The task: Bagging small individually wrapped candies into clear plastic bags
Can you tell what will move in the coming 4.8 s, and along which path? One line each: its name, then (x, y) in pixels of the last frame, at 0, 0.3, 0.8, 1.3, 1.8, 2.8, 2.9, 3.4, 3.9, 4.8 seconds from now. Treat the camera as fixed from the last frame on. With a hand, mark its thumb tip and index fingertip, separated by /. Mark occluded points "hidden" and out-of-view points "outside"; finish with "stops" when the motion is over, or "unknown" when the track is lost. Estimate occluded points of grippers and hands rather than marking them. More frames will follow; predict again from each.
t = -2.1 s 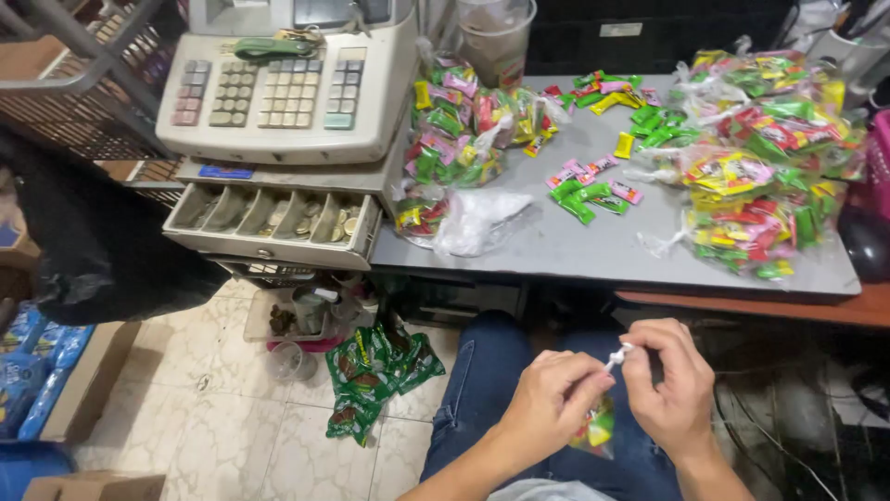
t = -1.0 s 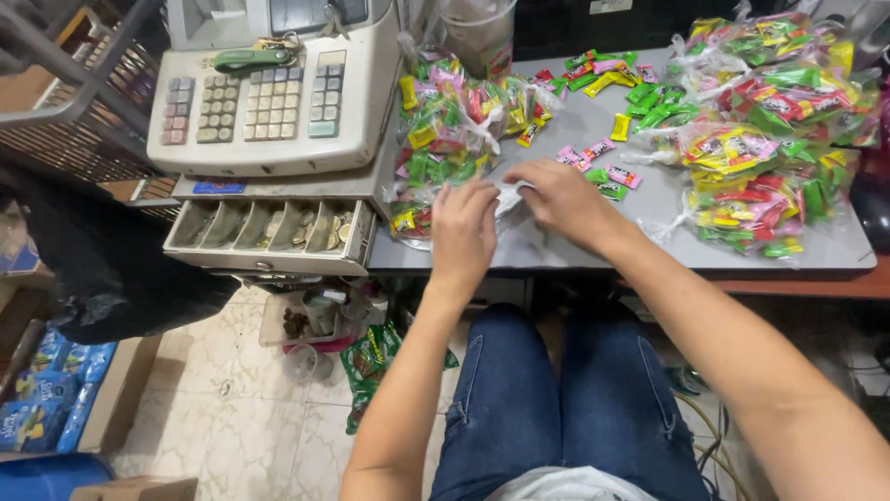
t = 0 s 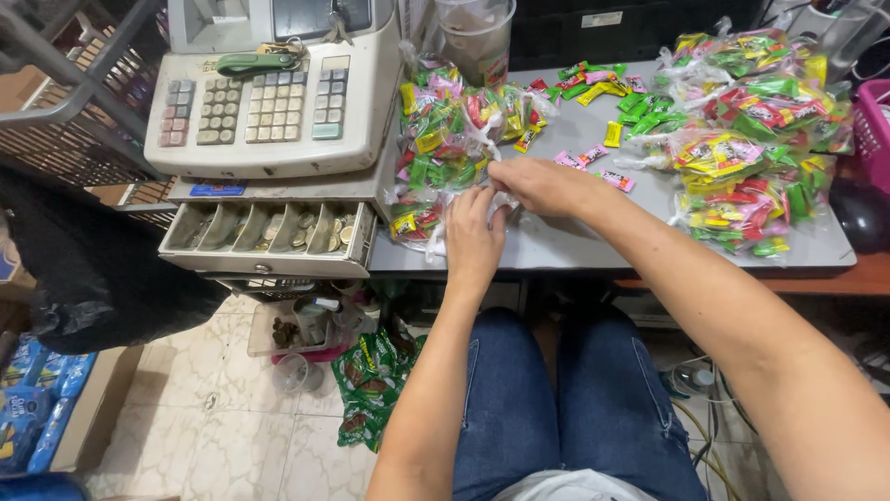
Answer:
clear plastic bag: hidden hidden hidden (560, 194) (611, 306) (601, 397) (601, 396) (596, 361) (582, 340) (575, 244)
left hand: (506, 211)/(496, 191) (492, 209)/(497, 198) (492, 208)/(494, 202) (488, 210)/(489, 208) (502, 230)/(557, 242) (569, 365)/(559, 362) (556, 364)/(544, 354) (537, 345)/(522, 307) (587, 375)/(553, 352) (533, 239)/(563, 244)
right hand: (509, 191)/(503, 189) (517, 199)/(506, 194) (506, 206)/(508, 204) (608, 181)/(611, 185) (660, 249)/(671, 241) (606, 369)/(612, 371) (624, 373)/(622, 372) (654, 373)/(654, 345) (602, 355)/(640, 361) (633, 183)/(639, 148)

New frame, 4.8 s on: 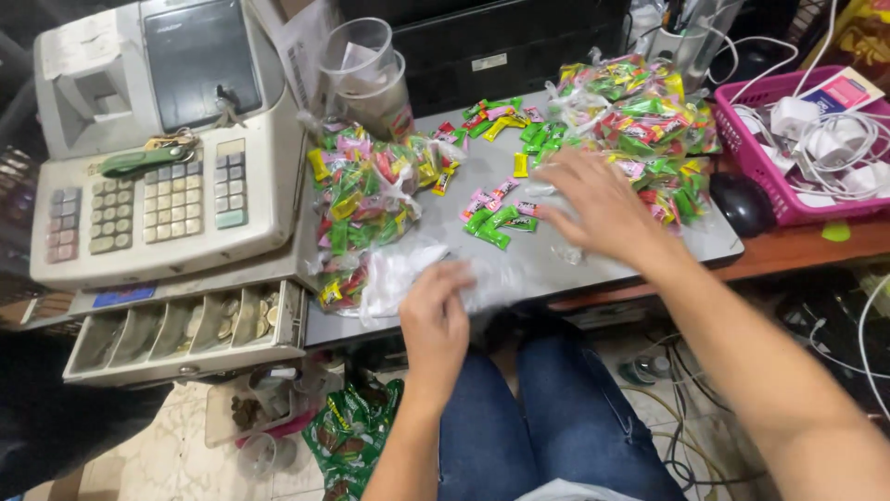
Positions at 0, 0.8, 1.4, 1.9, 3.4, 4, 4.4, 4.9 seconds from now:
clear plastic bag: (489, 283) (431, 128) (397, 127) (402, 132) (452, 158) (460, 151) (466, 168) (461, 149)
green wrapped candy: hidden hidden hidden hidden hidden (513, 184) (467, 141) hidden
left hand: (449, 285)/(478, 285) (394, 147)/(403, 116) (363, 139)/(367, 112) (363, 134)/(366, 109) (431, 148)/(448, 120) (442, 140)/(452, 113) (445, 145)/(460, 117) (446, 139)/(449, 108)
right hand: (534, 212)/(534, 178) (519, 152)/(514, 127) (406, 189)/(417, 137) (431, 191)/(452, 172) (459, 148)/(452, 138) (519, 197)/(516, 194) (472, 148)/(465, 144) (515, 147)/(511, 142)

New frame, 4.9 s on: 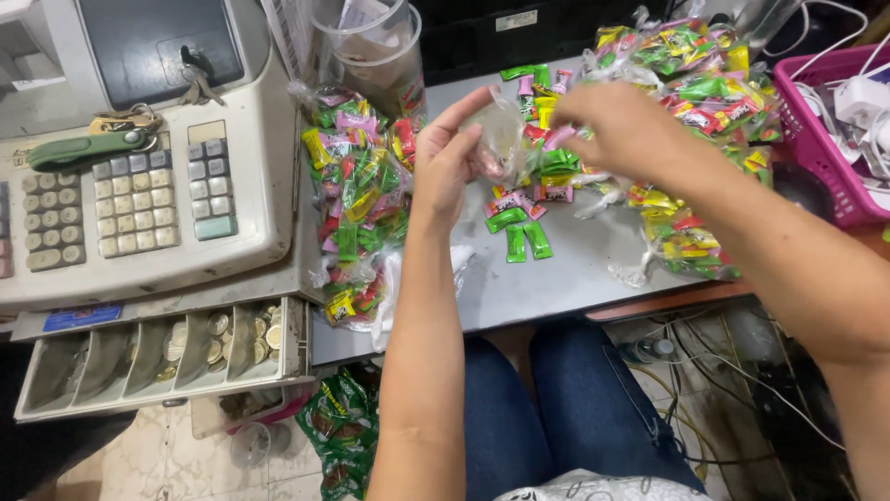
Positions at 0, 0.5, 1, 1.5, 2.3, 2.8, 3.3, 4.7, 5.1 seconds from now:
clear plastic bag: (499, 142) (485, 127) (493, 128) (493, 160) (497, 139) (495, 137) (502, 151) (510, 149) (508, 158)
pink wrapped candy: (555, 193) (543, 182) (548, 105) hidden hidden hidden hidden hidden hidden
green wrapped candy: hidden hidden hidden hidden (582, 115) (543, 109) (490, 100) hidden hidden
left hand: (483, 130)/(487, 90) (475, 135)/(462, 78) (490, 136)/(478, 81) (501, 141)/(488, 85) (486, 137)/(476, 89) (481, 135)/(471, 89) (495, 138)/(481, 86) (495, 141)/(484, 93) (495, 141)/(487, 100)
right hand: (561, 140)/(555, 133) (567, 191)/(562, 182) (574, 102)/(567, 103) (515, 129)/(516, 140) (612, 183)/(612, 173) (571, 133)/(555, 126) (500, 114)/(507, 107) (497, 113)/(495, 103) (496, 131)/(498, 121)

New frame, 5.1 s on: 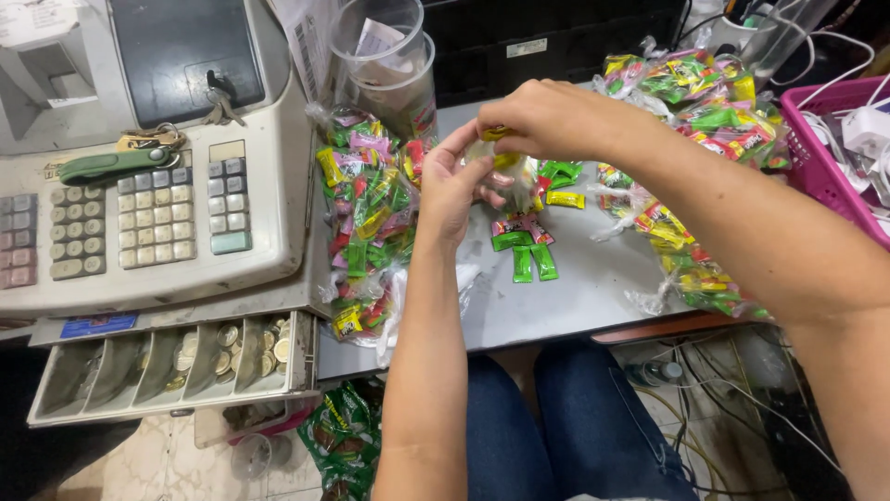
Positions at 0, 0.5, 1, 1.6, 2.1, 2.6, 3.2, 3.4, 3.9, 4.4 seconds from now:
clear plastic bag: (508, 175) (503, 153) (505, 160) (507, 166) (506, 167) (501, 162) (504, 175) (504, 177) (502, 164) (501, 177)
green wrapped candy: (563, 173) (564, 157) (579, 111) (518, 101) hidden hidden hidden hidden hidden hidden
yellow wrapped candy: (565, 199) (565, 199) (565, 199) (565, 199) (565, 199) (565, 199) (565, 199) (565, 199) (577, 175) hidden
red and yellow wrapped candies: hidden hidden hidden hidden hidden (543, 194) (543, 194) (543, 194) (543, 194) (546, 170)
right hand: (496, 149)/(499, 140) (562, 171)/(539, 145) (574, 109)/(569, 100) (508, 111)/(490, 84) (506, 124)/(492, 88) (563, 186)/(558, 175) (509, 147)/(507, 146) (505, 165)/(477, 138) (611, 181)/(597, 178) (508, 161)/(495, 158)

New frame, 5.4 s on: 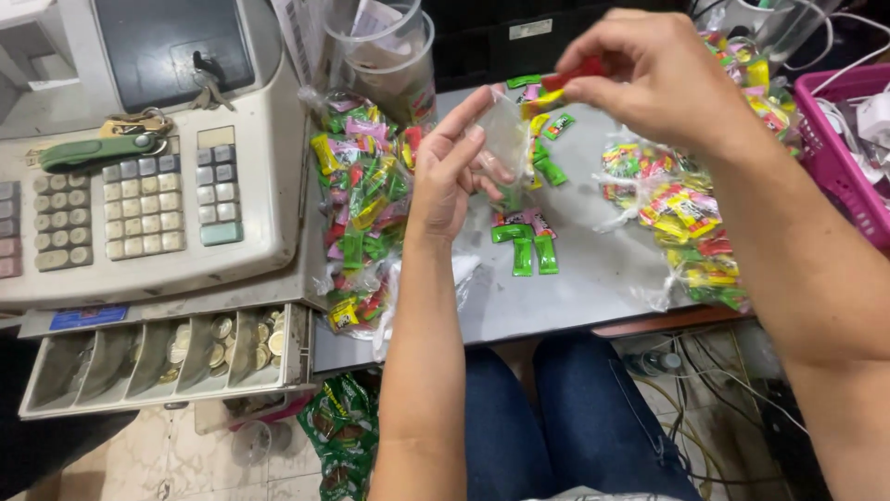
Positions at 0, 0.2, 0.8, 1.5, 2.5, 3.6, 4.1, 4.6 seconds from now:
clear plastic bag: (501, 153) (502, 156) (490, 144) (500, 149) (500, 182) (490, 153) (488, 167) (484, 172)
red and yellow wrapped candies: (560, 85) (514, 110) hidden hidden hidden hidden hidden hidden
bunch of pink and green candies: (517, 227) (517, 227) (510, 223) (554, 96) (471, 147) hidden hidden hidden
yellow wrapped candy: hidden hidden hidden hidden hidden (522, 157) (516, 93) (473, 125)
green wrapped candy: (551, 171) (551, 171) (551, 171) (551, 171) (551, 171) (551, 171) (551, 171) (565, 149)
left hand: (484, 134)/(488, 91) (484, 132)/(490, 94) (455, 128)/(473, 82) (468, 130)/(488, 92) (465, 151)/(477, 109) (476, 138)/(475, 82) (481, 134)/(481, 91) (462, 130)/(468, 89)
right hand: (561, 89)/(560, 76) (512, 123)/(508, 116) (519, 237)/(515, 208) (569, 103)/(552, 88) (481, 139)/(478, 140) (522, 186)/(517, 146) (511, 77)/(532, 49) (578, 172)/(569, 155)

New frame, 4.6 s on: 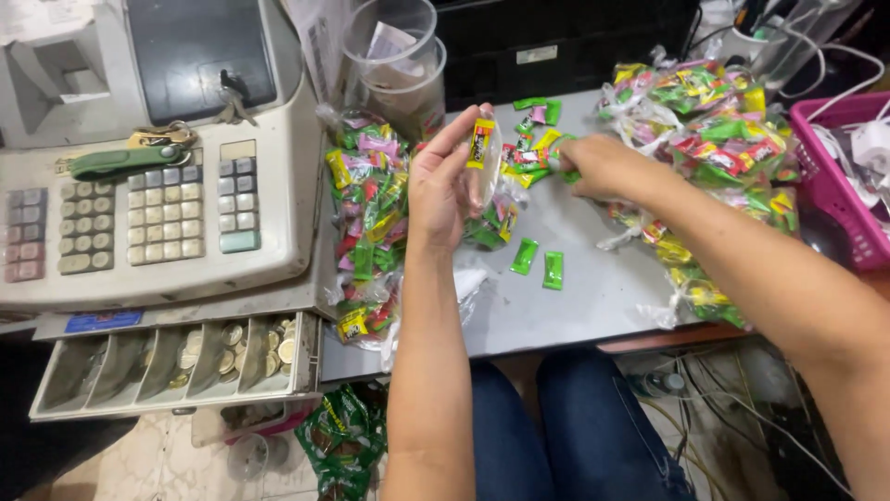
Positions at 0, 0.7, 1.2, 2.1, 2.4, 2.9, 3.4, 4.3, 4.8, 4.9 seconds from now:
clear plastic bag: (489, 188) (492, 205) (491, 193) (490, 206) (486, 193) (488, 210) (492, 196) (571, 201) (523, 412) (493, 429)
green printed wrapped candy: hidden hidden (524, 149) (520, 332) (518, 333) (469, 161) (476, 160) hidden hidden hidden
green wrapped candy: (553, 270) (553, 270) (553, 270) (553, 270) (553, 270) (553, 270) (560, 219) hidden hidden hidden
left hand: (469, 148)/(475, 110) (467, 166)/(477, 119) (461, 155)/(470, 112) (456, 162)/(467, 118) (455, 155)/(465, 116) (455, 151)/(462, 114) (452, 152)/(462, 110) (504, 136)/(505, 86) (514, 373)/(557, 346) (501, 394)/(524, 389)
right hand: (580, 190)/(571, 174) (494, 161)/(479, 161) (534, 175)/(531, 163) (486, 151)/(462, 141) (525, 353)/(514, 331) (481, 169)/(466, 143) (553, 236)/(549, 232) (567, 143)/(563, 134) outside outside

